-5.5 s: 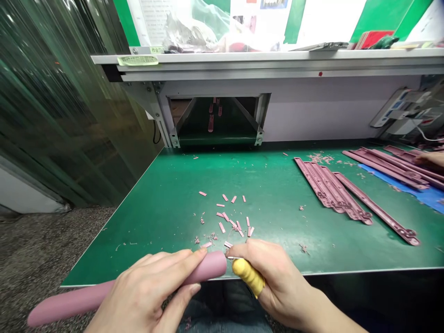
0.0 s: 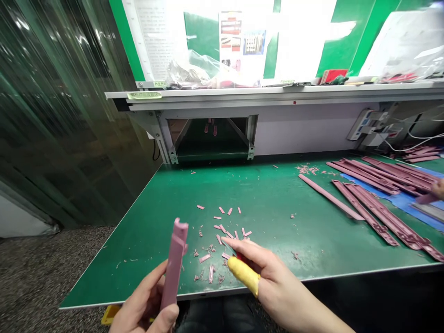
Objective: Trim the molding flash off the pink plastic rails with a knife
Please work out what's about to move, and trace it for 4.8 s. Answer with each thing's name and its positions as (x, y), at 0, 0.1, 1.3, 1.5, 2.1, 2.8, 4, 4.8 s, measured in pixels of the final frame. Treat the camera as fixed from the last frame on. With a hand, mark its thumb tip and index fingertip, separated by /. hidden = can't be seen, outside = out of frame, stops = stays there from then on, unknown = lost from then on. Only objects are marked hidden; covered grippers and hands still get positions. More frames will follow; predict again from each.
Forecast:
pink plastic rail: (172, 286) (183, 283) (184, 291) (178, 286) (198, 285) (199, 287) (181, 277) (205, 284)
red-handled trimming knife: (229, 256) (233, 243) outside (242, 318) (218, 252) (229, 232) hidden hidden
right hand: (233, 260)/(221, 244) (232, 254)/(217, 253) outside unknown

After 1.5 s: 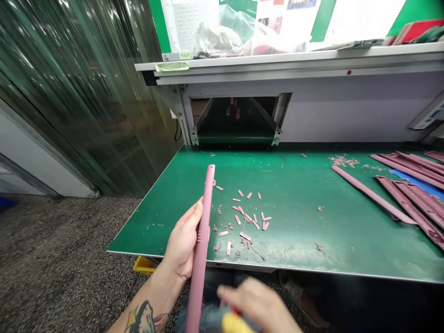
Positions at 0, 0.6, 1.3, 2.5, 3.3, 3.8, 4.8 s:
pink plastic rail: (201, 250) (220, 252) (220, 255) (203, 243) (229, 252) (212, 250) (120, 212)
red-handled trimming knife: (260, 289) (240, 227) (253, 210) hidden hidden hidden (227, 256)
left hand: (205, 201)/(210, 197) (224, 217)/(229, 208) (229, 234)/(225, 220) (210, 198)/(212, 187) (228, 242)/(230, 224) (214, 224)/(217, 210) (120, 227)/(136, 187)

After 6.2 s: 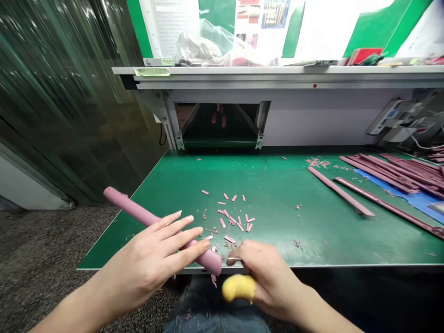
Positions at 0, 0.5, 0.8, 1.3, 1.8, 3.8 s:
pink plastic rail: (163, 228) (148, 245) (146, 288) (140, 291) (161, 234) (190, 235)
red-handled trimming knife: (236, 260) (231, 268) (231, 258) (225, 262) (234, 268) (217, 307)
left hand: (181, 254)/(208, 244) (183, 270)/(210, 253) (194, 282)/(213, 250) (194, 276)/(210, 245) (184, 264)/(211, 255) (198, 218)/(196, 206)
right hand: (229, 281)/(230, 271) (226, 269)/(237, 274) (224, 262)/(232, 260) (221, 268)/(235, 265) (222, 297)/(219, 278) (214, 330)/(202, 305)

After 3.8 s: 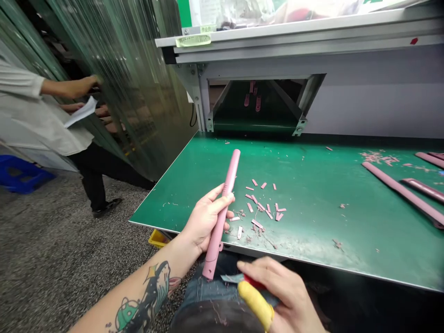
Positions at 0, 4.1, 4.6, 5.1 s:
pink plastic rail: (223, 211) outside stops
red-handled trimming knife: (248, 280) (285, 230) (278, 225) (294, 215)
right hand: (245, 298)/(235, 275) (267, 238)/(263, 225) (281, 230)/(274, 231) (298, 225)/(279, 231)

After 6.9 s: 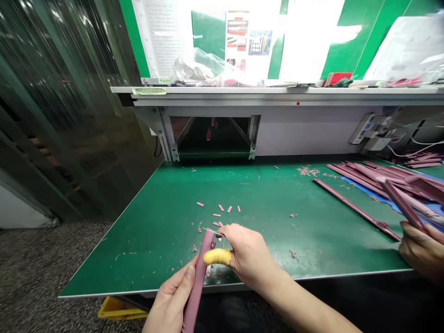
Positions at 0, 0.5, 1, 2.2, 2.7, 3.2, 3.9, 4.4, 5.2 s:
pink plastic rail: (195, 291) (192, 297) (181, 280) (182, 281) (198, 280) (165, 298) (117, 247) (166, 259) (152, 242)
red-handled trimming knife: (220, 235) (206, 272) hidden hidden hidden (239, 287) (201, 293) (237, 295) (213, 281)
left hand: (200, 264)/(205, 254) (198, 250)/(205, 241) (193, 240)/(196, 229) (189, 234)/(191, 222) (198, 261)/(202, 246) (155, 292)/(173, 265) (120, 312)/(154, 245) (162, 253)/(96, 233) (163, 276)/(204, 270)
right hand: (209, 254)/(220, 244) (199, 276)/(218, 277) (207, 299)/(207, 275) (196, 312)/(204, 282) (199, 271)/(221, 271) (227, 295)/(221, 284) (207, 293)/(200, 290) (196, 323)/(205, 304) (202, 299)/(223, 286)

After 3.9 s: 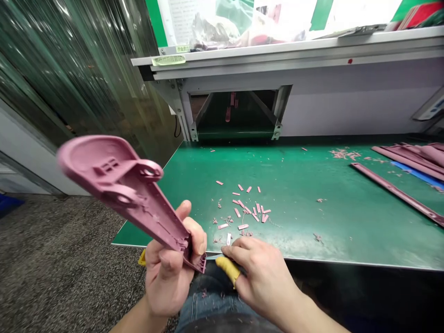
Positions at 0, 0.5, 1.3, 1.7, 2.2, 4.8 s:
pink plastic rail: (149, 213) (189, 228) (177, 212) (152, 256) (187, 280) (388, 190)
red-handled trimming knife: (223, 256) (261, 262) (237, 247) (243, 253) (241, 247) hidden
left hand: (163, 253)/(186, 205) (190, 218)/(135, 192) (192, 236)/(229, 236) (216, 251)/(232, 223) (217, 271)/(226, 234) unknown
right hand: (229, 257)/(223, 254) (222, 277)/(229, 265) (228, 260)/(246, 254) (244, 254)/(252, 260) (243, 243)/(250, 252) unknown

